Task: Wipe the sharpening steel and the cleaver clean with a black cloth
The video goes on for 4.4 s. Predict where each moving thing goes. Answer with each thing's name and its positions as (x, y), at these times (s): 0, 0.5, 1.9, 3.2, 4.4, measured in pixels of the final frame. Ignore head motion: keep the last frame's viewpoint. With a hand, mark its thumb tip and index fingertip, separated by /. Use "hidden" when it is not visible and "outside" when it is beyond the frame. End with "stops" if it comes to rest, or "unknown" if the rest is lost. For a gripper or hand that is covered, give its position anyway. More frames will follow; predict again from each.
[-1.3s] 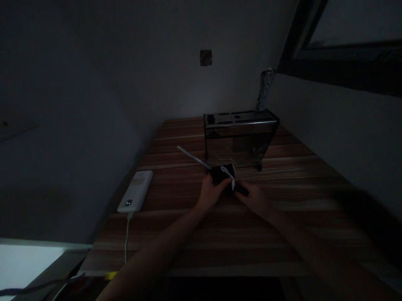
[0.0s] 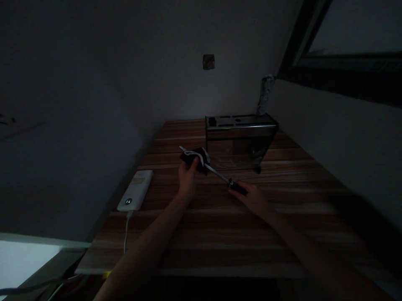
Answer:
black cloth with white trim: (195, 160) (180, 154) (221, 176) (208, 166) (180, 155)
left hand: (196, 159)/(195, 155) (179, 154)/(179, 151) (224, 176)/(221, 171) (210, 167)/(208, 163) (179, 154)/(181, 151)

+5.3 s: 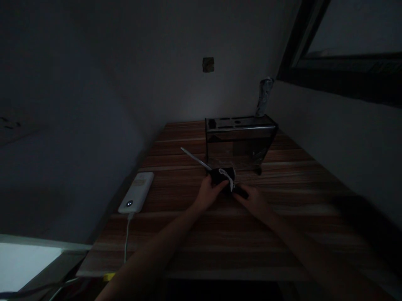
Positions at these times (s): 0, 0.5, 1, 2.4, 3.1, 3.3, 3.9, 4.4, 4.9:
black cloth with white trim: (222, 179) (224, 178) (214, 171) (182, 158) (210, 171) (219, 176) (223, 179) (213, 172) (194, 161)
left hand: (226, 180)/(223, 175) (228, 182)/(225, 175) (217, 173)/(214, 168) (182, 157)/(182, 154) (213, 171)/(211, 167) (223, 177)/(219, 172) (228, 182)/(224, 174) (217, 173)/(214, 168) (195, 161)/(193, 156)

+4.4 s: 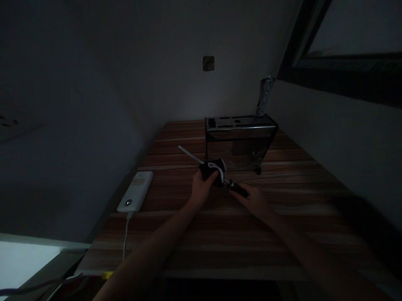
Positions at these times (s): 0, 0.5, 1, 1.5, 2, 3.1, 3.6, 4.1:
black cloth with white trim: (213, 171) (193, 160) (180, 157) (185, 159) (210, 170) (221, 177) (205, 167) (184, 158)
left hand: (217, 172)/(213, 168) (194, 161)/(193, 156) (181, 156)/(180, 151) (187, 158)/(186, 154) (215, 172)/(212, 166) (225, 180)/(221, 172) (210, 167)/(207, 163) (186, 157)/(185, 154)

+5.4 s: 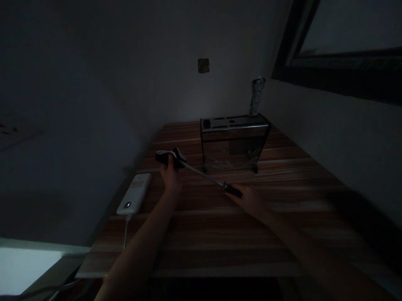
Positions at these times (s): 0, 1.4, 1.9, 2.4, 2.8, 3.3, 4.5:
black cloth with white trim: (171, 158) (213, 177) (227, 190) stops
sharpening steel with black handle: (209, 177) (232, 154) (278, 84) (282, 52) (279, 61) (276, 65) (239, 87)
left hand: (169, 156)/(169, 153) (207, 170)/(205, 161) (217, 175)/(227, 172) (220, 178)/(226, 174) (224, 183)/(227, 176) stops
right hand: (227, 193)/(225, 189) (250, 174)/(251, 165) (338, 70)/(338, 60) outside outside/(329, 4) (317, 4)/(319, 12) (245, 53)/(249, 52)

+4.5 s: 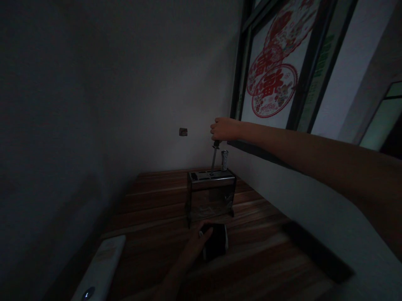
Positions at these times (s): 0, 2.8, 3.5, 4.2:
sharpening steel with black handle: (215, 154) hidden (212, 176) (212, 176)
left hand: (212, 228)/(213, 224) (212, 228)/(214, 225) (212, 229)/(212, 222) (204, 228)/(206, 219)

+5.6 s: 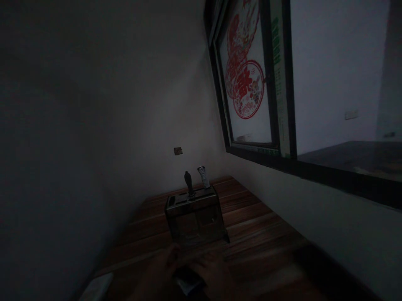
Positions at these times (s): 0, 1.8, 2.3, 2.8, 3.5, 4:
black cloth with white trim: (188, 280) (182, 290) (183, 288) (194, 277) (229, 222) (234, 217)
cleaver with patterned silver handle: (207, 208) (198, 177) (181, 138) (150, 186) (202, 238) (204, 228)
left hand: (182, 257)/(187, 252) (195, 166)/(197, 166) (167, 136)/(159, 131) (165, 209)/(164, 216) (200, 268)/(197, 266) (196, 259)/(197, 259)
right hand: (196, 282)/(184, 265) (184, 297)/(186, 294) (185, 297)/(184, 293) (203, 273)/(195, 259) (229, 219)/(231, 215) (236, 214)/(237, 212)

